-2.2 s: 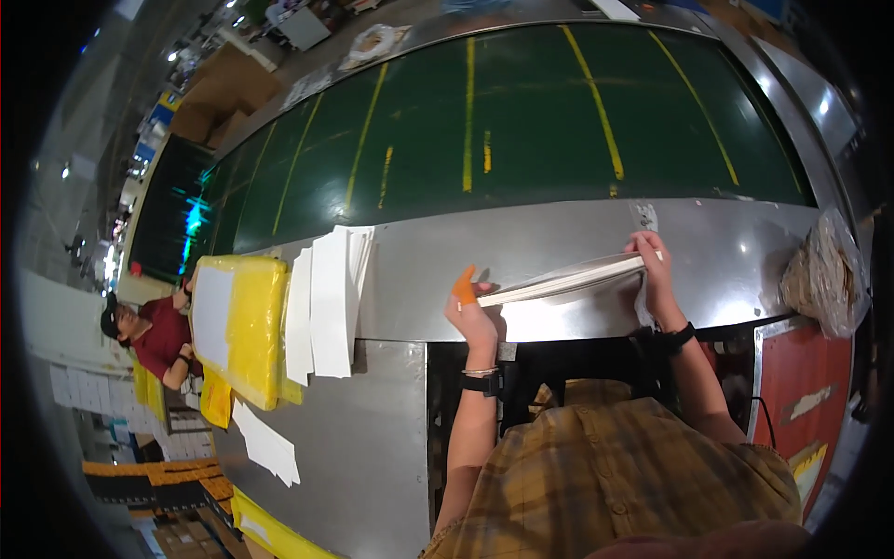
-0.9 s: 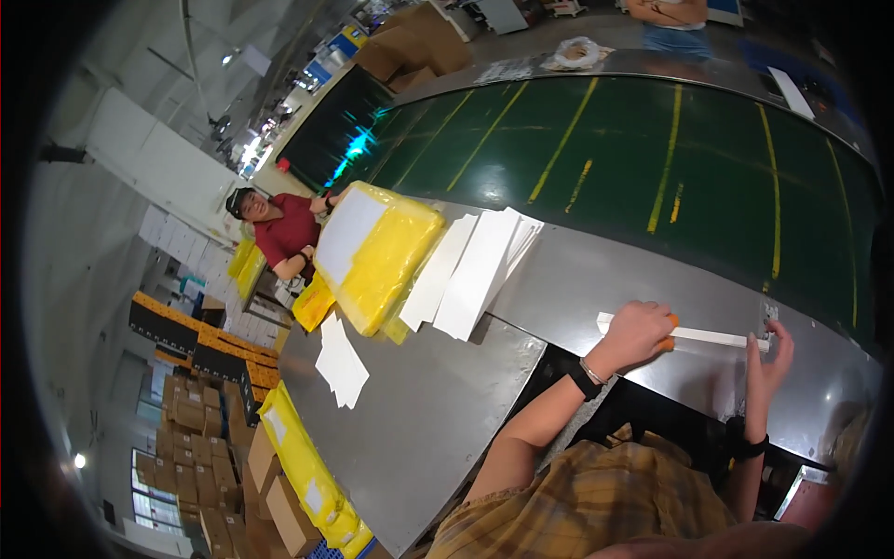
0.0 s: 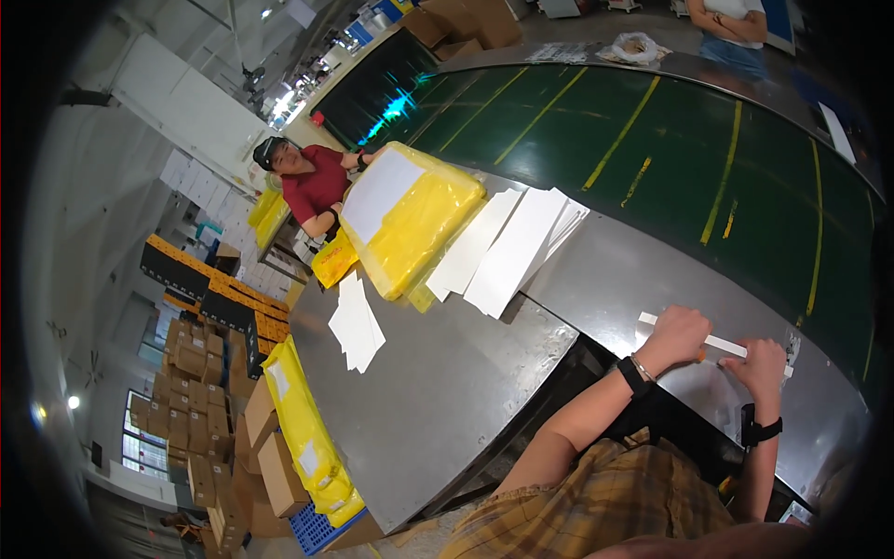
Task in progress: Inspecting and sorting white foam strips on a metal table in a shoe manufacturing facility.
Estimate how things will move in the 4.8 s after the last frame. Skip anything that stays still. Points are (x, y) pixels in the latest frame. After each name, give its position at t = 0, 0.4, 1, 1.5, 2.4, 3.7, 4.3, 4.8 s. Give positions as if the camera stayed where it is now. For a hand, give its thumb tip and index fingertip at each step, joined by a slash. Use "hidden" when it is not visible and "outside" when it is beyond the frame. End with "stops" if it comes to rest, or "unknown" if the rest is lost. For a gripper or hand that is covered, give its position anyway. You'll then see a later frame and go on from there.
left hand: (696, 348)/(696, 340) (694, 342)/(691, 340) (644, 295)/(638, 273) (652, 308)/(650, 289) (732, 321)/(716, 318) stops

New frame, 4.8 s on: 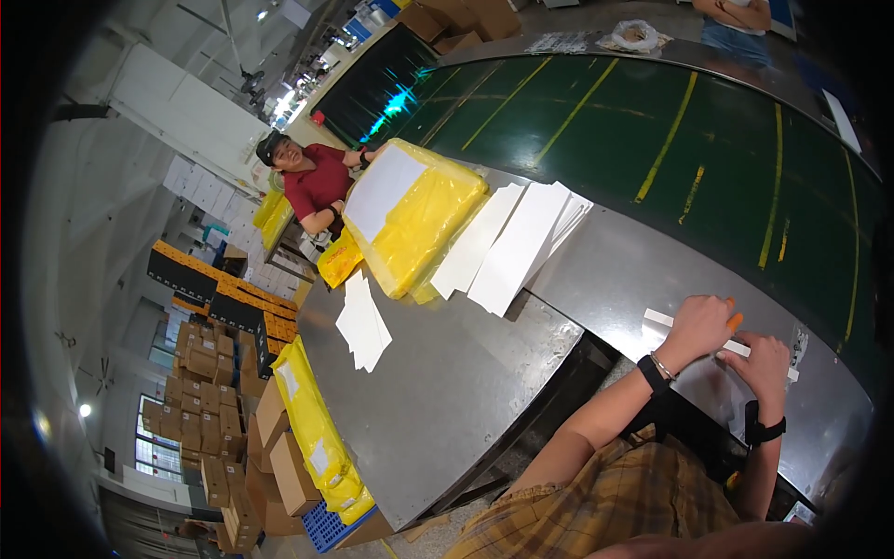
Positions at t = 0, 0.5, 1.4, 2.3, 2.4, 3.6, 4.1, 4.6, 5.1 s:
right hand: (722, 359)/(739, 341) (720, 359)/(738, 339) (719, 361)/(738, 341) (720, 362)/(739, 343) (720, 362)/(739, 344) (718, 365)/(738, 346) (721, 362)/(740, 345) (740, 344)/(743, 346) (747, 337)/(753, 353)

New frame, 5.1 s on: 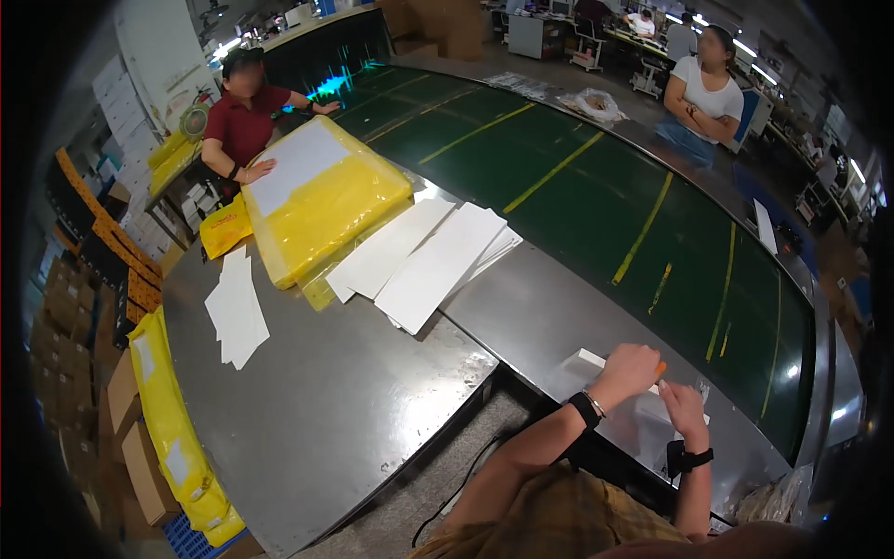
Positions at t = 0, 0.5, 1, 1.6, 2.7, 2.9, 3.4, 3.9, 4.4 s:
right hand: (663, 385)/(664, 399) (667, 378)/(659, 387) (657, 388)/(656, 395) (659, 382)/(659, 396) (657, 384)/(656, 393) (657, 384)/(655, 392) (652, 389)/(652, 390) stops

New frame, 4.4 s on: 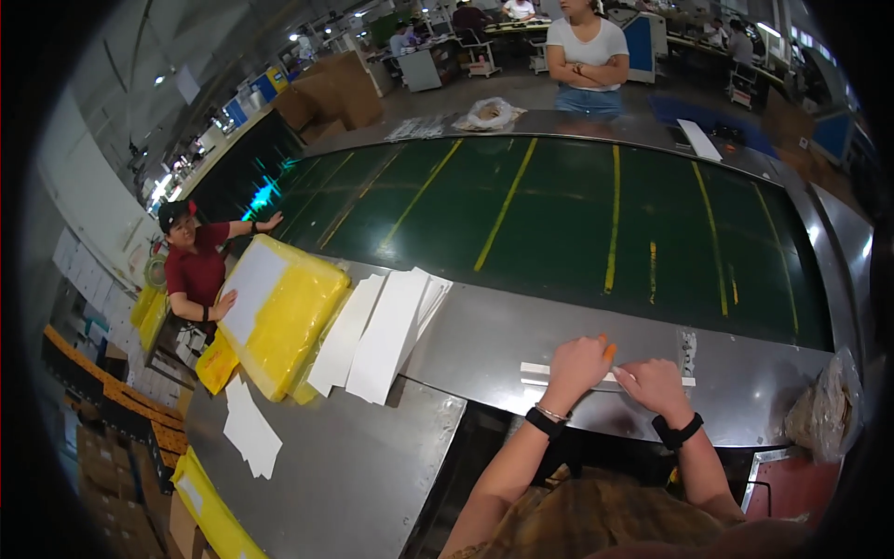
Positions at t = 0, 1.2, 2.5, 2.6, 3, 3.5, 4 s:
left hand: (608, 347)/(599, 348) (615, 343)/(607, 348) (609, 345)/(597, 350) (610, 344)/(599, 349) (602, 354)/(592, 359) (486, 351)/(491, 341) (527, 363)/(532, 354)
right hand: (621, 373)/(628, 380) (631, 354)/(640, 366) (621, 371)/(625, 369) (623, 366)/(626, 368) (620, 368)/(627, 380) (619, 367)/(625, 373) (629, 369)/(634, 373)

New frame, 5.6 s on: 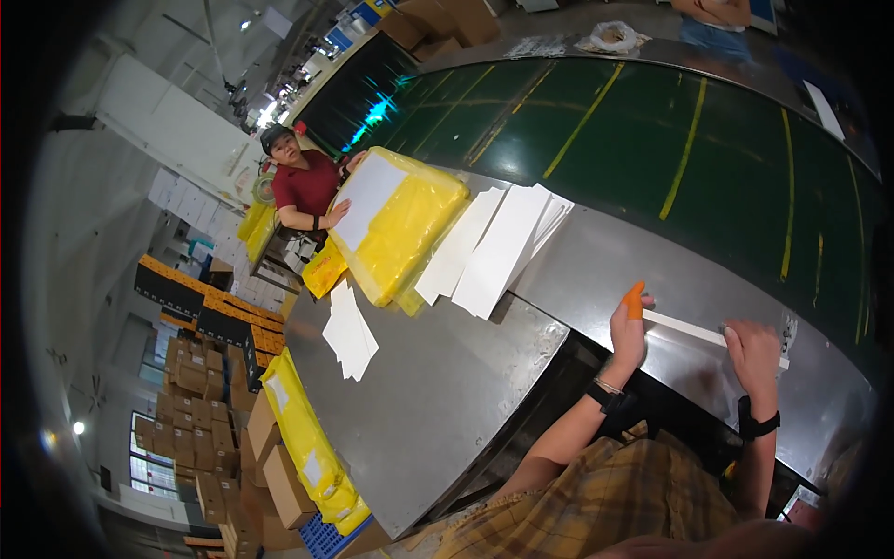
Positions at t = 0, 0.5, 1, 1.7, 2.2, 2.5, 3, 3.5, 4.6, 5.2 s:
left hand: (635, 299)/(641, 285) (636, 294)/(644, 286) (633, 295)/(647, 294) (645, 299)/(657, 301) (642, 302)/(649, 295) (641, 298)/(652, 296) (637, 287)/(649, 282) (635, 294)/(646, 287) (636, 297)/(647, 292) (624, 301)/(638, 295)
right hand: (732, 332)/(733, 332) (788, 362)/(780, 348) (791, 355)/(778, 346) (798, 351)/(790, 340) (796, 354)/(788, 338) (789, 353)/(778, 353) (790, 352)/(779, 351) (785, 352)/(774, 350) (784, 353)/(772, 359) (781, 353)/(767, 352)

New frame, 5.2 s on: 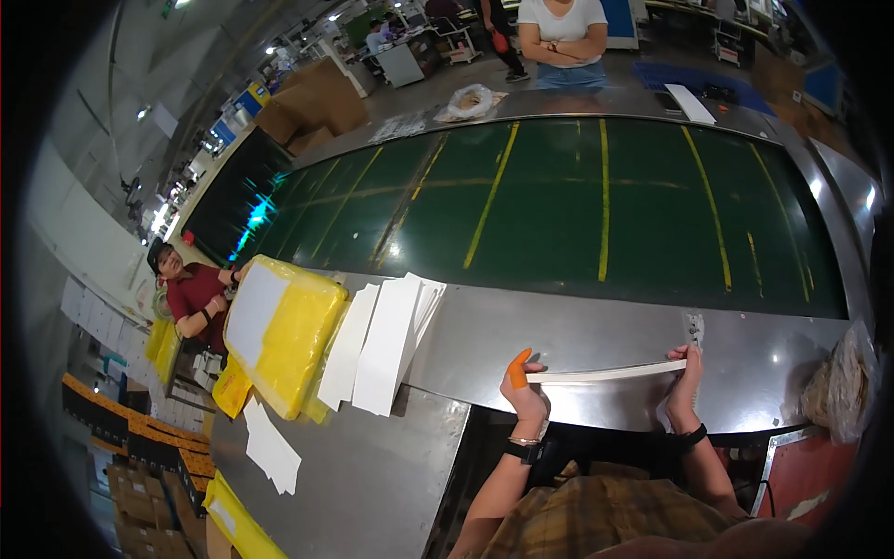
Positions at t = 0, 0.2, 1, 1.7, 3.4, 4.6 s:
stack of white foam strips: (608, 375) (611, 372) (614, 364) (610, 366) (605, 363) (629, 321)
left hand: (515, 362)/(528, 352) (518, 359)/(528, 348) (516, 352)/(527, 341) (523, 356)/(533, 346) (523, 354)/(534, 346) (561, 339)/(577, 326)
right hand: (694, 348)/(679, 353) (698, 351)/(683, 354) (705, 341)/(692, 338) (691, 344)/(680, 348) (688, 341)/(678, 348) (648, 245)/(693, 252)

